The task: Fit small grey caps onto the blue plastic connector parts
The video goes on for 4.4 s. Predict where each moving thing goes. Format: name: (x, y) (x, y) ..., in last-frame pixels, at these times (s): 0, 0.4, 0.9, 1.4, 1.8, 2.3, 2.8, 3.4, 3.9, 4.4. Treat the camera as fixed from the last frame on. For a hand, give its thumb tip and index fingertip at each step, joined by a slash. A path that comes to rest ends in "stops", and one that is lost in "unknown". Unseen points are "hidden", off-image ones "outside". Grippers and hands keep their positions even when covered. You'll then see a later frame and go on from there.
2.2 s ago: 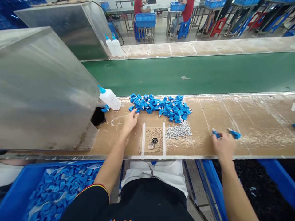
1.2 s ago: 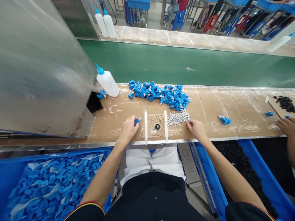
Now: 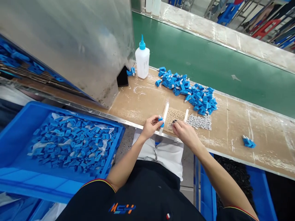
blue plastic connector: (161, 122) (165, 124) (177, 128) (178, 130) (182, 129) (196, 126) (247, 144) stops
left hand: (165, 122)/(162, 121) (168, 125)/(165, 121) (182, 131)/(177, 127) (181, 134)/(179, 131) (185, 133)/(185, 126) (196, 123)/(196, 118) (179, 89)/(182, 89) (167, 120)/(162, 118) (168, 122)/(163, 121) (167, 122)/(162, 121)
right hand: (173, 125)/(173, 130) (179, 126)/(178, 129) (184, 128)/(182, 131) (183, 131)/(179, 133) (184, 133)/(184, 129) (200, 127)/(199, 126) (225, 136)/(222, 135) (197, 129)/(194, 131) (198, 131)/(198, 133) (185, 130)/(184, 133)

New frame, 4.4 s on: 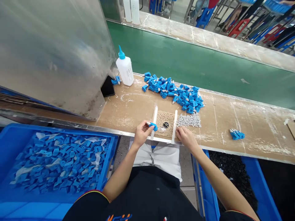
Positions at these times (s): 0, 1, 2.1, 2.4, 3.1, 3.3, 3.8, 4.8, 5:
blue plastic connector: (153, 126) (152, 126) (158, 133) (162, 137) (164, 136) (168, 134) (185, 124) (241, 136) (241, 136)
blue plastic connector: hidden hidden hidden hidden hidden hidden hidden (159, 118) (156, 124)
left hand: (155, 126)/(152, 126) (152, 127)/(149, 127) (156, 134)/(155, 130) (162, 138)/(161, 133) (166, 138)/(167, 137) (170, 137)/(171, 131) (188, 118)/(187, 114) (158, 117)/(152, 118) (157, 123)/(152, 123)
right hand: (176, 131)/(175, 134) (165, 130)/(167, 133) (164, 132)/(165, 135) (164, 135)/(165, 139) (169, 137)/(169, 141) (169, 138)/(169, 134) (187, 123)/(187, 123) (187, 129)/(186, 131) (182, 130)/(181, 132)

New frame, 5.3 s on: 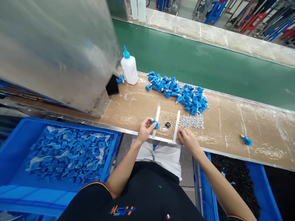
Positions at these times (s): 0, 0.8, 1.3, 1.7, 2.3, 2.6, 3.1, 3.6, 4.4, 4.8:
blue plastic connector: (155, 124) (154, 124) (163, 131) (167, 133) (165, 133) (169, 131) (211, 128) (242, 136) stops
blue plastic connector: hidden hidden hidden hidden hidden hidden hidden (162, 87) (152, 125) (153, 126)
left hand: (157, 123)/(153, 123) (154, 123)/(152, 123) (164, 133)/(161, 128) (168, 134)/(166, 129) (167, 135)/(167, 133) (174, 134)/(173, 127) (181, 99)/(180, 98) (162, 91)/(160, 88) (158, 129)/(153, 125) (157, 127)/(155, 125)
right hand: (178, 132)/(177, 136) (165, 128)/(166, 133) (168, 128)/(168, 131) (170, 131)/(169, 134) (170, 135)/(167, 137) (171, 135)/(171, 132) (213, 129)/(213, 129) (198, 131)/(196, 131) (186, 130)/(185, 133) (186, 131)/(185, 131)

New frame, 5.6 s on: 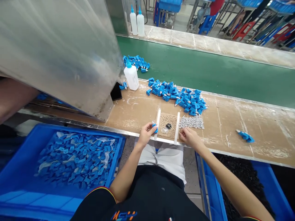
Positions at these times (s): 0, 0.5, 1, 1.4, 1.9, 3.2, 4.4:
blue plastic connector: (155, 128) (155, 128) (155, 128) (158, 130) (167, 134) (166, 136) (257, 138)
left hand: (158, 127)/(156, 127) (158, 126)/(156, 127) (156, 126)/(155, 128) (159, 129)/(157, 127) (169, 135)/(165, 131) (167, 139)/(165, 134) (150, 101)/(151, 102)
right hand: (182, 133)/(181, 135) (179, 132)/(179, 135) (167, 129)/(168, 132) (168, 127)/(169, 130) (170, 131)/(170, 135) (169, 139)/(168, 136) (235, 117)/(234, 116)

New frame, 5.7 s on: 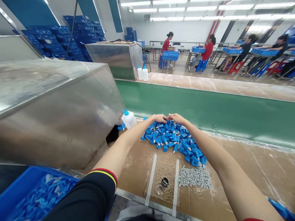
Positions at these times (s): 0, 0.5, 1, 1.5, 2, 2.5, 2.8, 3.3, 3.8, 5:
bunch of blue plastic connectors: (165, 127) (168, 133) (168, 132) (168, 132) hidden hidden hidden hidden hidden hidden
blue plastic connector: hidden hidden hidden hidden hidden hidden hidden (141, 164) (145, 182) (145, 187)
left hand: (166, 123)/(168, 123) (159, 123)/(158, 113) (160, 123)/(163, 119) (151, 123)/(154, 118) (167, 135)/(170, 129) (133, 174)/(138, 171) (151, 151)/(148, 140) (143, 168)/(145, 160) (145, 181)/(146, 169) (146, 189)/(148, 179)
right hand: (165, 114)/(165, 120) (180, 122)/(186, 118) (177, 123)/(178, 121) (178, 130)/(174, 123) (184, 134)/(183, 132) (205, 213)/(201, 206) (205, 211)/(200, 203) (201, 208)/(196, 202) (182, 185)/(183, 184) (179, 193)/(180, 198)

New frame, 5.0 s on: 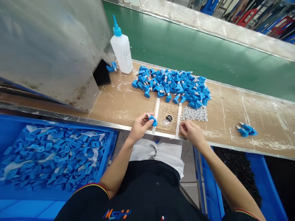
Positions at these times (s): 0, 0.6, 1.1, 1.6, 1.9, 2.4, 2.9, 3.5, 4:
blue plastic connector: (153, 120) (153, 121) (152, 121) (153, 121) (155, 126) (159, 132) (159, 133) (178, 128) (250, 131)
small grey cap: hidden (174, 124) (165, 122) (166, 122) (166, 124) (163, 129) hidden hidden hidden
left hand: (155, 120)/(154, 116) (154, 120)/(155, 116) (154, 121)/(156, 116) (154, 121)/(156, 116) (156, 127)/(154, 121) (161, 133)/(160, 126) (161, 134)/(161, 130) (184, 131)/(186, 125) (161, 95)/(162, 94)
right hand: (182, 126)/(182, 129) (176, 124)/(176, 127) (166, 122)/(168, 125) (166, 122)/(168, 126) (167, 124)/(166, 127) (164, 130)/(163, 133) (164, 132)/(162, 136) (179, 132)/(176, 131) (246, 129)/(247, 128)

